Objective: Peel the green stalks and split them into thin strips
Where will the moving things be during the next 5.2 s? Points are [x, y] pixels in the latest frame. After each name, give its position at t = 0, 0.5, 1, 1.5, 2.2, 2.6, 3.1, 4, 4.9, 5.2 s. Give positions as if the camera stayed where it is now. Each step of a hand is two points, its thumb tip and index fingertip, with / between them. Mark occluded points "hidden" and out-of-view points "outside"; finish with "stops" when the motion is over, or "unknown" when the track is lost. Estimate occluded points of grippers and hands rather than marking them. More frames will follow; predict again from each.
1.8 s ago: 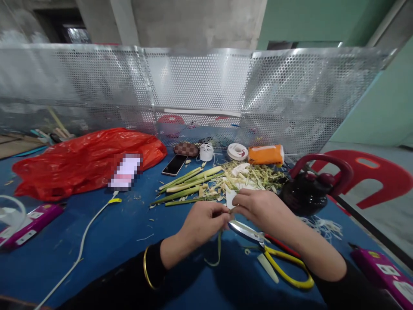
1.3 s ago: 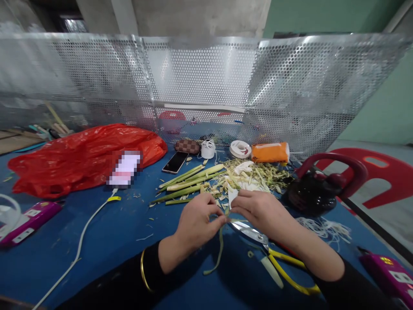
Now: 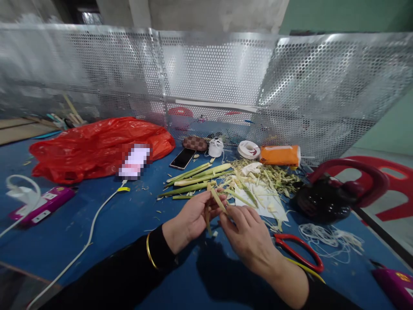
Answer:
green stalk split into thin strips: [216, 201] [216, 198] [224, 205] [227, 204] [230, 203] [230, 205] [224, 201] [224, 201] [229, 204] [231, 203]
left hand: [216, 191]/[221, 190] [217, 189]/[222, 188] [228, 201]/[231, 198] [227, 196]/[231, 200] [235, 205]/[237, 201] [230, 201]/[231, 198] [224, 194]/[224, 191] [229, 201]/[229, 198] [236, 211]/[232, 208] [238, 208]/[233, 209]
right hand: [225, 223]/[219, 222] [222, 220]/[217, 224] [219, 231]/[209, 229] [236, 204]/[235, 210] [233, 201]/[237, 208] [231, 201]/[236, 208] [233, 200]/[233, 201] [241, 198]/[237, 192] [234, 202]/[239, 211] [235, 200]/[241, 211]

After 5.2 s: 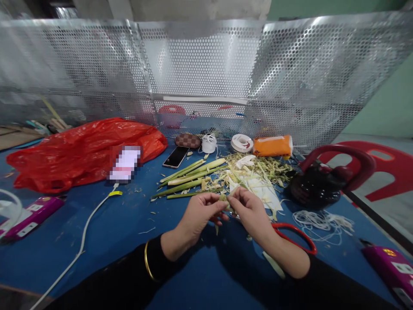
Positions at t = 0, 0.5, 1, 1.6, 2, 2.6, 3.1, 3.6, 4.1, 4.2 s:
green stalk split into thin strips: [224, 199] [219, 195] [222, 197] [224, 201] [223, 197] [221, 198] [223, 203] [236, 217] stops
left hand: [230, 203]/[227, 204] [220, 193]/[216, 193] [220, 195]/[218, 196] [225, 201]/[222, 203] [224, 198]/[219, 195] [225, 201]/[218, 200] [226, 210]/[226, 212] [231, 224]/[237, 229] [238, 223]/[238, 230] [235, 219]/[237, 229]
right hand: [227, 195]/[235, 206] [229, 197]/[229, 193] [244, 193]/[235, 188] [241, 194]/[234, 190] [234, 195]/[234, 204] [230, 199]/[233, 210] [225, 200]/[223, 204] [234, 189]/[241, 200] [238, 182]/[242, 189] [236, 182]/[241, 189]

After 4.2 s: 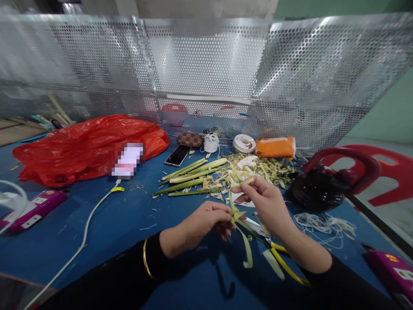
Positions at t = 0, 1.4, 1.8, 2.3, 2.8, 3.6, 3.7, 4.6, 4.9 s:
green stalk split into thin strips: [236, 215] [231, 201] [237, 176] [223, 171] [225, 162] [223, 164] [224, 164] [235, 169] [233, 168]
left hand: [237, 219]/[239, 228] [232, 201]/[235, 205] [236, 179]/[238, 182] [234, 158]/[234, 169] [234, 158]/[237, 156] [232, 160]/[231, 151] [232, 160]/[231, 151] [234, 170]/[237, 172] [232, 172]/[235, 172]
right hand: [239, 182]/[243, 189] [241, 186]/[241, 192] [263, 158]/[258, 160] [222, 186]/[218, 191] [231, 183]/[233, 195] [225, 193]/[226, 201] [226, 193]/[225, 201] [247, 169]/[245, 175] [246, 170]/[243, 174]

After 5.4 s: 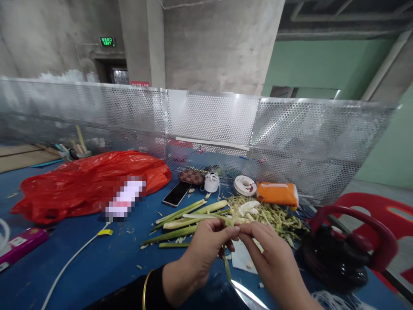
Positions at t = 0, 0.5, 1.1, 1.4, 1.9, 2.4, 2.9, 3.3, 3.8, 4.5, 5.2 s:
green stalk split into thin strips: [231, 224] [236, 227] [239, 230] [244, 237] [242, 234] [245, 244] [246, 250] [250, 257] [251, 266] [244, 246] [229, 235]
left hand: [242, 228]/[235, 236] [237, 223]/[234, 228] [245, 230]/[239, 244] [248, 242]/[245, 256] [248, 242]/[247, 252] [251, 250]/[248, 262] [252, 255]/[258, 269] [258, 263]/[262, 282] [262, 278]/[261, 297] [249, 246]/[250, 258] [242, 227]/[244, 225]
right hand: [242, 233]/[237, 237] [246, 232]/[247, 246] [243, 226]/[244, 233] [244, 225]/[251, 237] [248, 224]/[253, 235] [246, 225]/[251, 236] [249, 231]/[246, 237] [237, 236]/[243, 243] [242, 231]/[247, 242] [249, 234]/[252, 245] [228, 241]/[224, 248]

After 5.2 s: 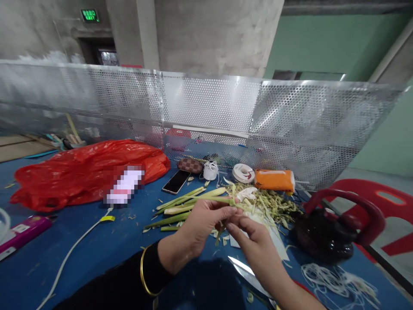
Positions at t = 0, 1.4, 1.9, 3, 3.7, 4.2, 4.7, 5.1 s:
green stalk split into thin strips: [227, 217] [227, 210] [230, 206] [240, 220] [239, 227] [236, 210] [232, 208] [234, 214]
left hand: [240, 209]/[241, 208] [240, 211]/[237, 207] [234, 207]/[233, 202] [247, 231]/[239, 239] [248, 240]/[237, 250] [238, 207]/[238, 214] [237, 205]/[238, 211] [241, 213]/[242, 217]
right hand: [226, 223]/[222, 229] [226, 226]/[228, 241] [240, 226]/[241, 217] [244, 212]/[243, 217] [237, 217]/[242, 229] [258, 198]/[254, 194] [238, 212]/[237, 220] [235, 214]/[240, 227]

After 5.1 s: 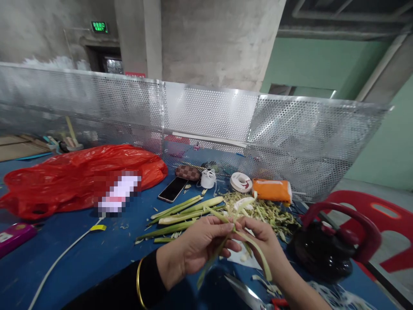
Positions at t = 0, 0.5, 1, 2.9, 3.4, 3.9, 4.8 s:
green stalk split into thin strips: [232, 226] [234, 224] [236, 234] [226, 217] [226, 224] [228, 217] [237, 232]
left hand: [239, 227]/[240, 230] [238, 223]/[241, 232] [246, 245]/[246, 255] [234, 216]/[233, 216] [235, 223]/[231, 219] [229, 209]/[233, 220] [241, 240]/[240, 250]
right hand: [233, 228]/[237, 241] [245, 222]/[237, 218] [238, 224]/[240, 233] [234, 259]/[228, 239] [233, 237]/[235, 253] [244, 221]/[239, 235] [248, 219]/[247, 225]

